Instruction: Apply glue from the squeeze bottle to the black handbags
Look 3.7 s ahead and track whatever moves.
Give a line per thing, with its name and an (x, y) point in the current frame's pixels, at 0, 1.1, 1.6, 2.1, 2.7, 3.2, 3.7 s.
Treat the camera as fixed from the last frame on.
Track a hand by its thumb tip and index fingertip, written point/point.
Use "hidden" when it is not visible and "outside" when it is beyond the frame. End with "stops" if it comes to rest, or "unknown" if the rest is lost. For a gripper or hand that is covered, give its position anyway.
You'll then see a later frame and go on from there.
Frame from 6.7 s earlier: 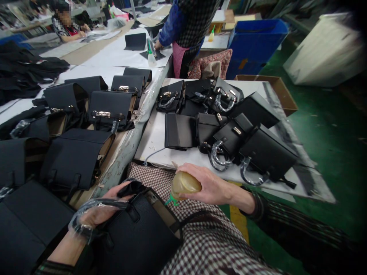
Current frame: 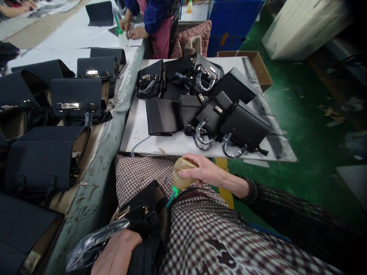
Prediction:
yellow glue squeeze bottle with green nozzle: (183, 174) (184, 175) (168, 158) (152, 177) (140, 184) (152, 182) (165, 181)
black handbag with plastic-wrapped handle: hidden hidden (82, 256) (94, 248) (107, 239) stops
right hand: (178, 174)/(181, 169) (180, 175)/(181, 168) (168, 155)/(162, 150) (148, 186)/(150, 157) (136, 199)/(135, 166) (147, 195)/(146, 165) (159, 195)/(160, 165)

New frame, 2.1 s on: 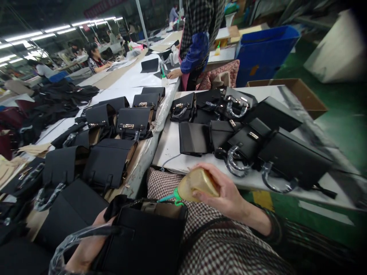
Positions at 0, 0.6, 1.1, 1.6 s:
yellow glue squeeze bottle with green nozzle: (196, 186) (188, 190) (197, 191) (206, 193)
black handbag with plastic-wrapped handle: (139, 242) (149, 238) stops
right hand: (193, 193)/(194, 170) (183, 202)/(184, 174) (191, 202)/(192, 176) (201, 205)/(202, 178)

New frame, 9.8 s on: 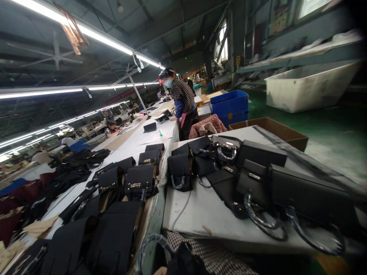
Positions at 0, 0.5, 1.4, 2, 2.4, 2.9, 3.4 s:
yellow glue squeeze bottle with green nozzle: hidden hidden (210, 269) outside outside (210, 274) (217, 261)

